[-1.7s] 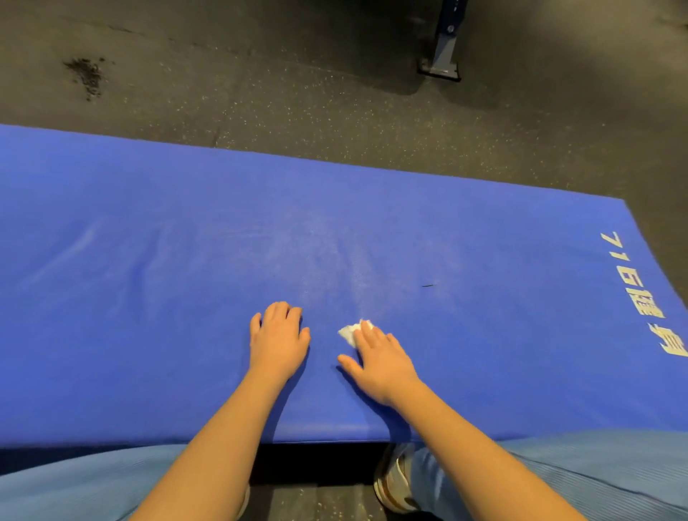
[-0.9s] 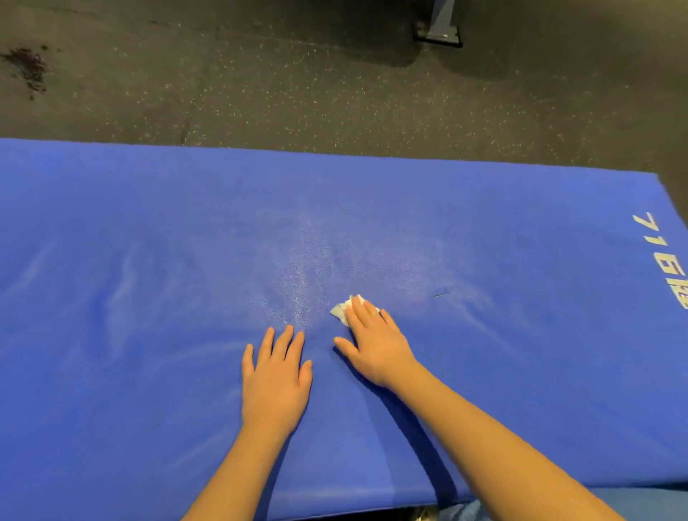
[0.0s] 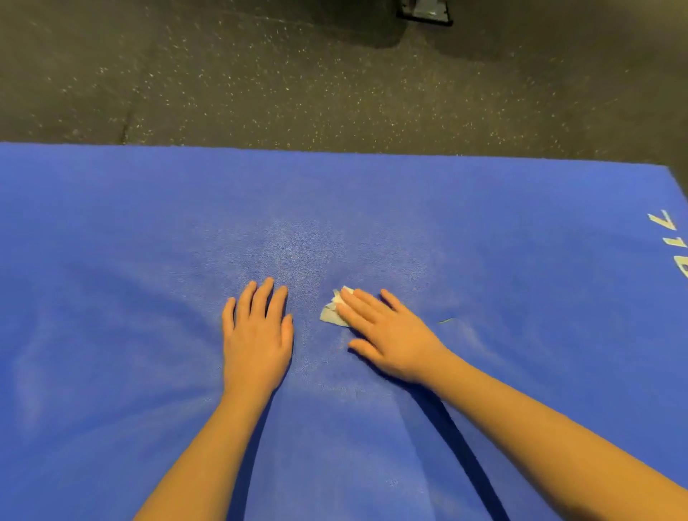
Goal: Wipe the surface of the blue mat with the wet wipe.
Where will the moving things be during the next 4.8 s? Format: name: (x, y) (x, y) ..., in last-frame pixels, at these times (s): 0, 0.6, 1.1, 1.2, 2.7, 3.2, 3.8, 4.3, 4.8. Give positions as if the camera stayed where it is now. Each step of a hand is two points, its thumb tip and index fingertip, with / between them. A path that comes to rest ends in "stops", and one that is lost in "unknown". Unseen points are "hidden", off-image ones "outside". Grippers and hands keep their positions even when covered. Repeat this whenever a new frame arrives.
white wet wipe: (338, 308) (372, 234) (348, 224) (352, 220) (306, 164) (309, 174) (327, 201) (301, 249) (333, 243)
left hand: (284, 315)/(277, 296) (272, 277)/(260, 257) (269, 277)/(259, 257) (267, 277)/(259, 258) (267, 277)/(261, 257) (263, 278)/(254, 260) (263, 275)/(253, 259) (264, 276)/(254, 260) (262, 276)/(255, 264)
right hand: (348, 340)/(338, 297) (362, 252)/(374, 226) (335, 249)/(348, 221) (349, 246)/(354, 217) (305, 184)/(310, 156) (298, 196)/(309, 169) (318, 226)/(330, 196) (302, 285)/(305, 247) (321, 271)/(330, 235)

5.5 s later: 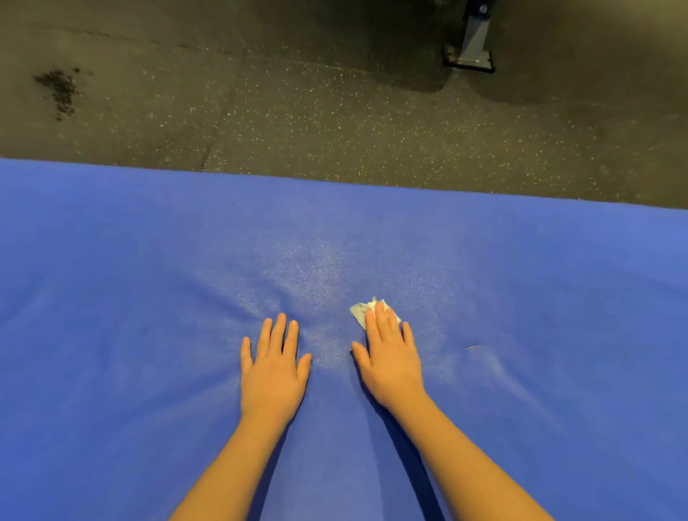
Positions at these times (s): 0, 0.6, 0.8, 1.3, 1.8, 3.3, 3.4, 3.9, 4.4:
white wet wipe: (371, 313) (365, 360) (333, 401) (364, 411) (367, 438) outside (321, 519) outside outside
left hand: (305, 362)/(289, 346) (307, 400)/(299, 360) (306, 421)/(292, 373) (298, 421)/(291, 381) (268, 517)/(261, 449) outside/(197, 503) outside/(202, 499) outside/(294, 501) outside/(334, 520)
right hand: (355, 342)/(365, 304) (359, 384)/(363, 347) (321, 441)/(331, 386) (362, 438)/(363, 402) (351, 470)/(363, 426) outside outside outside outside

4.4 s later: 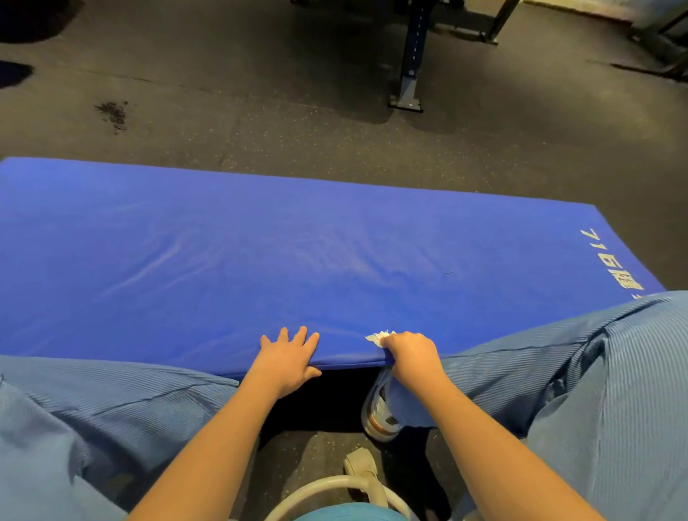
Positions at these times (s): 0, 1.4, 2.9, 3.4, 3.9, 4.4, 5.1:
white wet wipe: (380, 338) (355, 323) (369, 287) (338, 284) (341, 273) (361, 255) (361, 232)
left hand: (318, 368)/(314, 331) (310, 330)/(309, 321) (311, 313)/(306, 297) (313, 303)/(307, 294) (314, 286)/(308, 279) (313, 265)/(308, 267) (310, 251)/(305, 241)
right hand: (402, 356)/(389, 353) (344, 336)/(356, 319) (360, 294)/(369, 285) (336, 294)/(339, 282) (344, 286)/(340, 275) (355, 265)/(362, 254) (353, 242)/(362, 232)

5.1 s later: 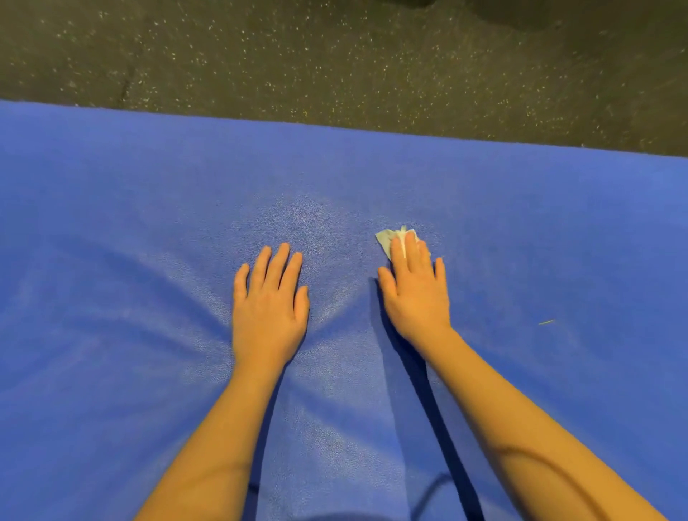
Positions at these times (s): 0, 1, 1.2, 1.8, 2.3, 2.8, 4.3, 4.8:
white wet wipe: (396, 241) (373, 170) (339, 177) (327, 131) (312, 154) (315, 196) (345, 291) (319, 342)
left hand: (301, 285)/(292, 258) (299, 285)/(292, 256) (298, 287)/(291, 259) (298, 285)/(291, 258) (298, 285)/(292, 259) (294, 286)/(284, 258) (262, 322)/(249, 293) (266, 396)/(235, 344)
right hand: (382, 266)/(395, 237) (367, 191)/(377, 169) (342, 202)/(343, 173) (317, 148)/(329, 130) (320, 176)/(315, 150) (310, 228)/(314, 198) (344, 325)/(347, 285) (299, 381)/(312, 327)

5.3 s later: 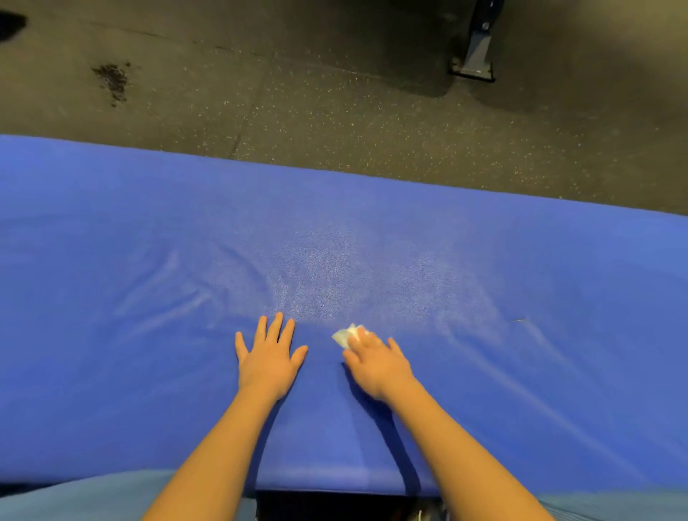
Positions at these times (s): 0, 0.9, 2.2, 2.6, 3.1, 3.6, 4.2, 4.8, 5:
white wet wipe: (348, 336) (347, 388) (291, 431) (296, 414) (330, 395) (413, 412) (380, 452) (381, 415) (353, 416)
left hand: (302, 343)/(289, 314) (264, 402)/(258, 370) (235, 415)/(250, 391) (232, 476)/(237, 388) (237, 445)/(248, 381) (328, 460)/(333, 396) (349, 457)/(329, 437) (325, 419)/(320, 409) (319, 410)/(319, 396)
right hand: (349, 351)/(351, 330) (345, 412)/(344, 382) outside/(302, 453) (340, 511)/(313, 445) (362, 434)/(336, 386) (456, 454)/(414, 409) (387, 486)/(375, 439) (374, 436)/(384, 404) (350, 443)/(354, 406)

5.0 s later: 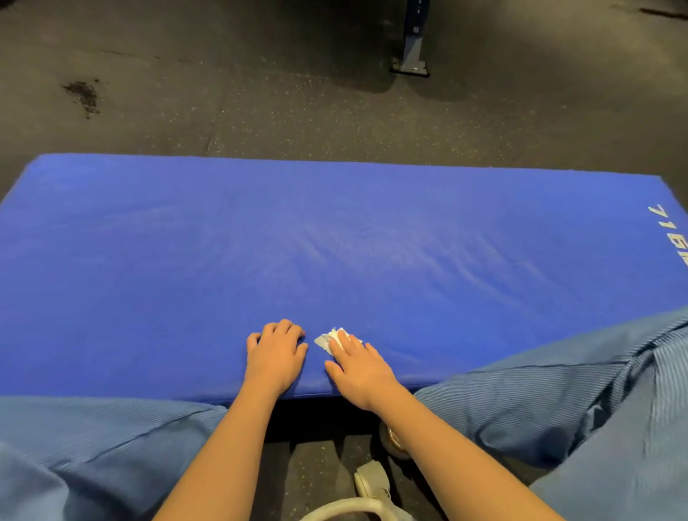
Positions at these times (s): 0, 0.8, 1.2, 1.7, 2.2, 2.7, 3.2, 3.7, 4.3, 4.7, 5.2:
white wet wipe: (331, 341) (344, 294) (361, 274) (329, 272) (337, 252) (342, 229) (329, 218) (343, 185) (326, 174) (313, 164) (297, 182)
left hand: (303, 339)/(303, 332) (300, 320)/(299, 321) (299, 307)/(297, 291) (300, 299)/(295, 287) (301, 255)/(297, 240) (299, 244)/(295, 240) (298, 232)/(291, 222) (298, 231)/(291, 222) (299, 232)/(292, 223) (276, 231)/(269, 222) (275, 232)/(269, 222)
right hand: (330, 358)/(332, 335) (344, 307)/(345, 290) (357, 287)/(360, 270) (328, 289)/(327, 273) (341, 263)/(338, 251) (332, 246)/(339, 231) (327, 238)/(330, 221) (337, 198)/(344, 185) (328, 187)/(329, 171) (311, 175)/(317, 160) (294, 201)/(297, 182)

